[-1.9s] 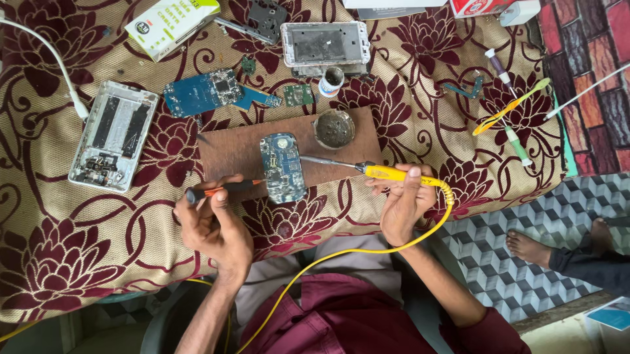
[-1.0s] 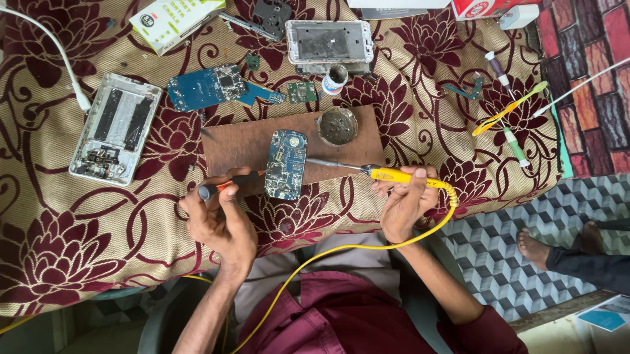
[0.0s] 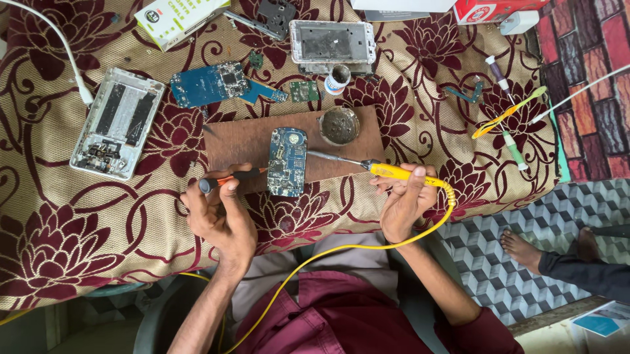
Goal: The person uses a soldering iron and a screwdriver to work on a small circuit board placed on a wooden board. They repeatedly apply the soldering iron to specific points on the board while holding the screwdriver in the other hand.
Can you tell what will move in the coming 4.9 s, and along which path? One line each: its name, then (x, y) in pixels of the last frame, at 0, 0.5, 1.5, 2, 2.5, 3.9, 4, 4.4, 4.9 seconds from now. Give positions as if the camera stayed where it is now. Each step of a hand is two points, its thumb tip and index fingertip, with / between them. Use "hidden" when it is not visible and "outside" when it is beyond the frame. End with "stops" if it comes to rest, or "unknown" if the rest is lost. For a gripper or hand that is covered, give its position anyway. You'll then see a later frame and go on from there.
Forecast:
left hand: (229, 179)/(223, 179) (229, 178)/(223, 176) (228, 179)/(225, 175) (226, 174)/(225, 170) (233, 179)/(234, 181) stops

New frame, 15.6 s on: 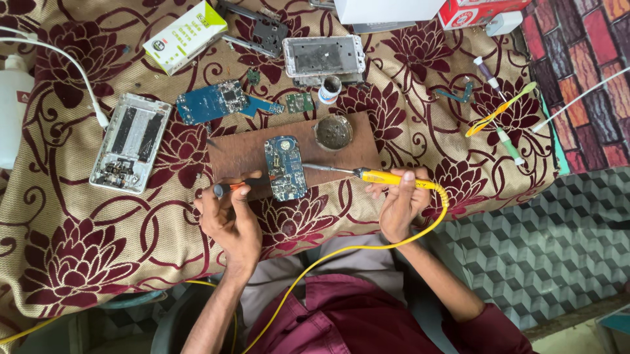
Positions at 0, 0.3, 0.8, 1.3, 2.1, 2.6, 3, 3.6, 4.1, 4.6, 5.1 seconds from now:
yellow soldering iron: (375, 176) (376, 175) (375, 174) (372, 172) (372, 168) (372, 171) (372, 173) (372, 172) (375, 176) (403, 157) (394, 147)
black and orange screwdriver: (237, 185) (238, 186) (236, 185) (236, 186) (236, 186) (235, 186) (234, 187) (235, 185) (236, 185) (223, 191) (233, 189)
left hand: (240, 187)/(241, 186) (240, 187)/(241, 187) (239, 186)/(238, 185) (240, 186)/(240, 186) (240, 187)/(238, 184) (240, 187)/(239, 185) (239, 186)/(239, 185) (239, 186)/(239, 184) (239, 188)/(239, 186) (226, 191)/(225, 189) (238, 191)/(237, 191)
right hand: (410, 176)/(395, 173) (413, 175)/(395, 173) (412, 174)/(394, 171) (406, 172)/(392, 170) (406, 171)/(391, 168) (406, 173)/(390, 170) (406, 173)/(392, 171) (408, 175)/(393, 171) (413, 176)/(397, 174) (444, 162)/(429, 158) (427, 151)/(416, 152)

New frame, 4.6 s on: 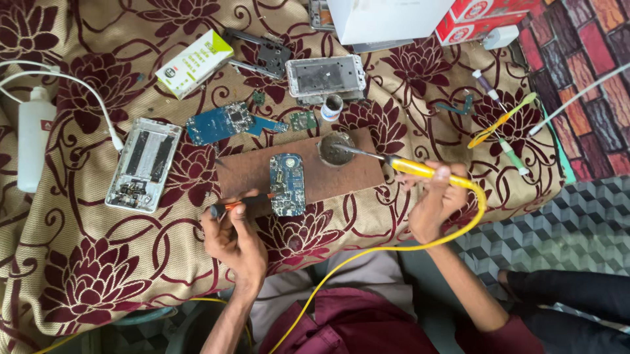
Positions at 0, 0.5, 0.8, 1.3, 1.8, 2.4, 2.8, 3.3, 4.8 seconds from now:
yellow soldering iron: (405, 165) (395, 156) (392, 157) (390, 148) (397, 147) (394, 150) (393, 156) (385, 178) (378, 176)
black and orange screwdriver: (233, 205) (243, 202) (243, 203) (245, 202) stops
left hand: (237, 205)/(235, 203) (248, 204)/(247, 204) (248, 205)/(248, 206) (250, 204)/(250, 201) (250, 203)/(251, 203) stops
right hand: (445, 169)/(430, 166) (428, 159)/(418, 160) (427, 154)/(415, 156) (425, 136)/(410, 146) (431, 136)/(420, 145) (425, 142)/(416, 151) (429, 147)/(420, 154) (421, 166)/(404, 172) (415, 169)/(399, 172)

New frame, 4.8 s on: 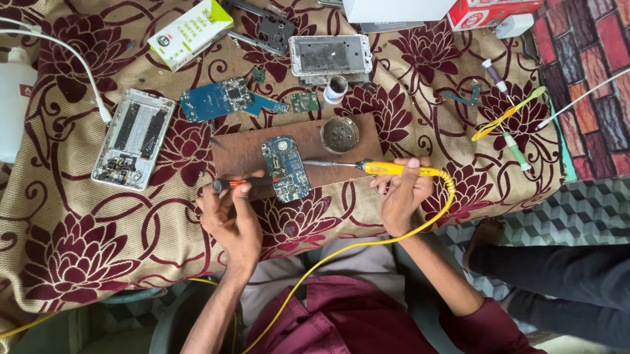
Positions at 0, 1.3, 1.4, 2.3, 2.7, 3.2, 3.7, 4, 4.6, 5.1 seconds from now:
left hand: (242, 184)/(243, 185) (242, 183)/(241, 184) (243, 183)/(241, 184) (241, 181)/(241, 181) (235, 180)/(232, 180) stops

